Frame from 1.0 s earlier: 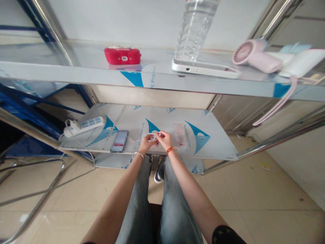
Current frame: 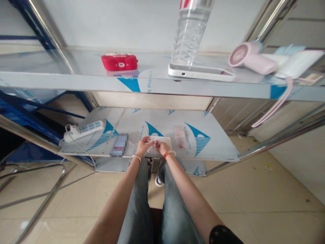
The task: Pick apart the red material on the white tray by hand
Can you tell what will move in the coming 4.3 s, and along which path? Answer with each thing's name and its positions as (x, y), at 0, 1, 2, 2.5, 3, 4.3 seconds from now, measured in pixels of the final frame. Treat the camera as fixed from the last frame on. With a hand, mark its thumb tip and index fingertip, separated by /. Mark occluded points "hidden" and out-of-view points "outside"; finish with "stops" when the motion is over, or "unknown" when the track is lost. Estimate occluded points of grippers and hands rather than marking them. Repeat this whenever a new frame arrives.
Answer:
right hand: (157, 147)/(157, 148) (155, 147)/(155, 147) (158, 139)/(158, 141) unknown

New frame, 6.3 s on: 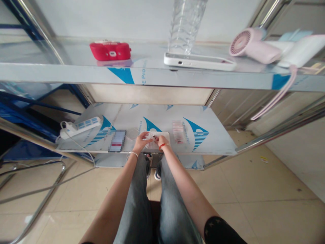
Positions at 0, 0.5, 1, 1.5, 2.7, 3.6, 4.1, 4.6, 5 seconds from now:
small clear plastic bag: (150, 136) (151, 135) (149, 135) (153, 134) (166, 137) (168, 138) (168, 139) (166, 138) (169, 139)
left hand: (153, 139)/(150, 134) (154, 139)/(150, 134) (153, 136)/(148, 134) (152, 133)/(148, 135) (164, 136)/(165, 137) (168, 137)/(170, 139) (167, 138)/(169, 140) (163, 137)/(165, 139) (165, 138)/(166, 139)
right hand: (154, 139)/(155, 140) (154, 132)/(154, 132) (151, 142)/(149, 133) (155, 134)/(155, 134) (168, 135)/(169, 136) (169, 135)/(169, 137) (167, 137)/(167, 138) (164, 135)/(163, 138) (169, 135)/(170, 137)

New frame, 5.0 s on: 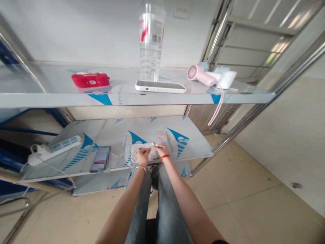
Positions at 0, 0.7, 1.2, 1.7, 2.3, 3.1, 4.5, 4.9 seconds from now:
small clear plastic bag: (153, 150) (162, 149) (163, 146) (162, 142) (162, 146) stops
small clear plastic bag: hidden hidden hidden hidden hidden (121, 148) (141, 144) (138, 144)
left hand: (150, 149)/(151, 150) (159, 147)/(159, 147) (162, 149)/(159, 144) (161, 148)/(160, 142) (134, 145)/(135, 141) (120, 154)/(121, 153) unknown
right hand: (153, 146)/(154, 148) (165, 146)/(164, 146) (168, 143)/(166, 141) (168, 145)/(170, 140) (140, 146)/(137, 144) (131, 152)/(128, 151) (140, 143)/(140, 145) (140, 142)/(141, 146)

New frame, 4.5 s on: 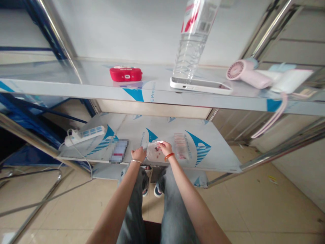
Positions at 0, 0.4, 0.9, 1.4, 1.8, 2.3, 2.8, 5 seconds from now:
small clear plastic bag: (158, 144) (157, 144) (157, 142) (155, 142) (156, 142) (156, 143) (154, 144) (151, 147)

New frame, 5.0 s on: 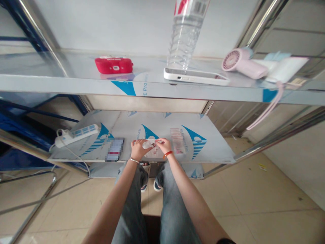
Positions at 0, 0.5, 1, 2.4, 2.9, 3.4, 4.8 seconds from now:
right hand: (156, 143)/(155, 143) (152, 154)/(155, 153) unknown

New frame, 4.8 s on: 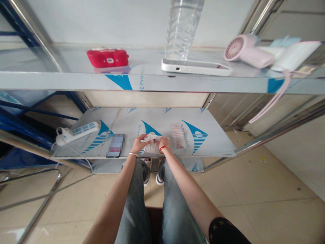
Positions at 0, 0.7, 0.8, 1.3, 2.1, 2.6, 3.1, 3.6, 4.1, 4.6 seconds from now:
left hand: (152, 141)/(149, 136) (152, 142)/(149, 136) (152, 142)/(149, 136) (151, 141)/(148, 136) (151, 142)/(149, 136) (151, 139)/(148, 136) (147, 135)/(144, 133) (150, 138)/(146, 134) stops
right hand: (156, 141)/(160, 140) (155, 136)/(155, 136) (153, 135)/(153, 135) (154, 145)/(155, 145) (152, 135)/(152, 134) (155, 142)/(156, 138) (156, 151)/(150, 149) (155, 142)/(157, 141) (153, 140)/(156, 141) unknown

